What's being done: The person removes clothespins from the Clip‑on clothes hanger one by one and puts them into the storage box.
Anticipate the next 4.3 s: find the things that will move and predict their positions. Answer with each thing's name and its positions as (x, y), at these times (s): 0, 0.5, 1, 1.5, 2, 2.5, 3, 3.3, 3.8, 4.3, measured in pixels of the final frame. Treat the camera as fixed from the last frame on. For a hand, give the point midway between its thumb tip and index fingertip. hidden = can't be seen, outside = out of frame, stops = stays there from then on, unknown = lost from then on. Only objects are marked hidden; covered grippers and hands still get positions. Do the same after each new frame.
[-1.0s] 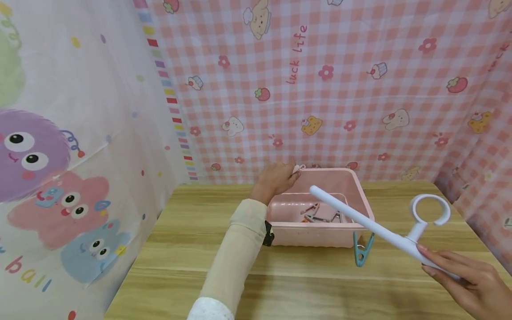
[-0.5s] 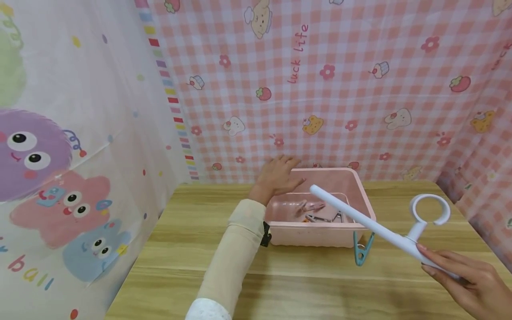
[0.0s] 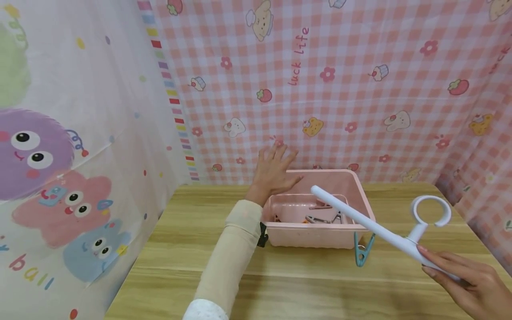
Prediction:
white plastic clothes hanger: (405, 244) (398, 242) (401, 240) (395, 240) (385, 244) (380, 243) (382, 245) (382, 244) (382, 243) (378, 239)
teal clothespin: (362, 251) (362, 251) (362, 251) (362, 251) (345, 251) (334, 243) (334, 242) (331, 244) (330, 237) (335, 234)
left hand: (297, 162) (295, 169) (297, 179) (322, 211) (348, 237) (349, 239) (345, 242) (342, 241) (342, 239) (333, 238)
right hand: (415, 257) (408, 254) (409, 251) (404, 251) (395, 253) (390, 252) (392, 254) (392, 254) (393, 252) (384, 248)

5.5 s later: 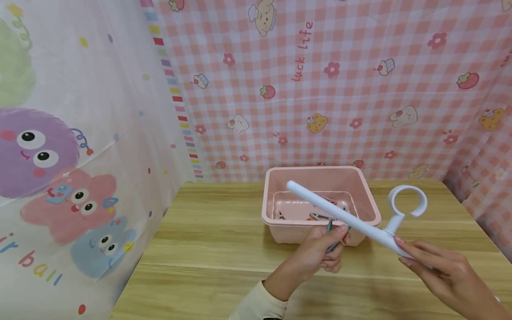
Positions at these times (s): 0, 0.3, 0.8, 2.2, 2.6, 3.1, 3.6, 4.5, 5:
teal clothespin: (331, 237) (331, 237) (330, 232) (341, 231) (340, 231) (333, 230) (330, 232) (329, 230) (336, 230)

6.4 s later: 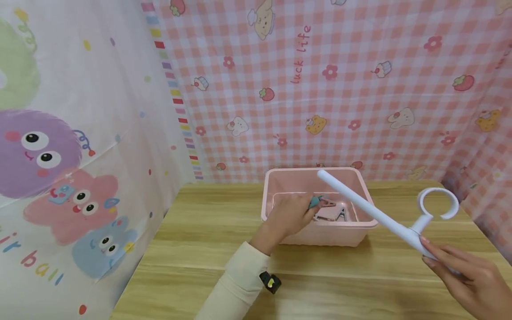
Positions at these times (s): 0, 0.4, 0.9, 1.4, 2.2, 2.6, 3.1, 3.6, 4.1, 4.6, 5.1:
white plastic clothes hanger: (409, 236) (414, 240) (412, 239) (410, 240) (405, 241) (398, 243) (384, 244) (380, 245) (381, 247) (352, 282) (335, 314)
teal clothespin: (314, 202) (303, 177) (297, 170) (297, 178) (301, 204) stops
left hand: (311, 204) (300, 181) (294, 174) (299, 174) (287, 165) (258, 172) (244, 186) (243, 193) (243, 197) stops
right hand: (416, 249) (421, 253) (420, 253) (418, 252) (412, 252) (406, 253) (392, 253) (389, 254) (389, 257) (361, 286) (346, 312)

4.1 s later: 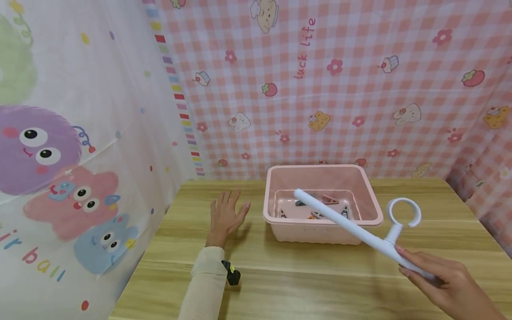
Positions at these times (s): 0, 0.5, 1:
white plastic clothes hanger: (386, 247) (355, 281) (337, 313)
right hand: (394, 257) (365, 286) (348, 310)

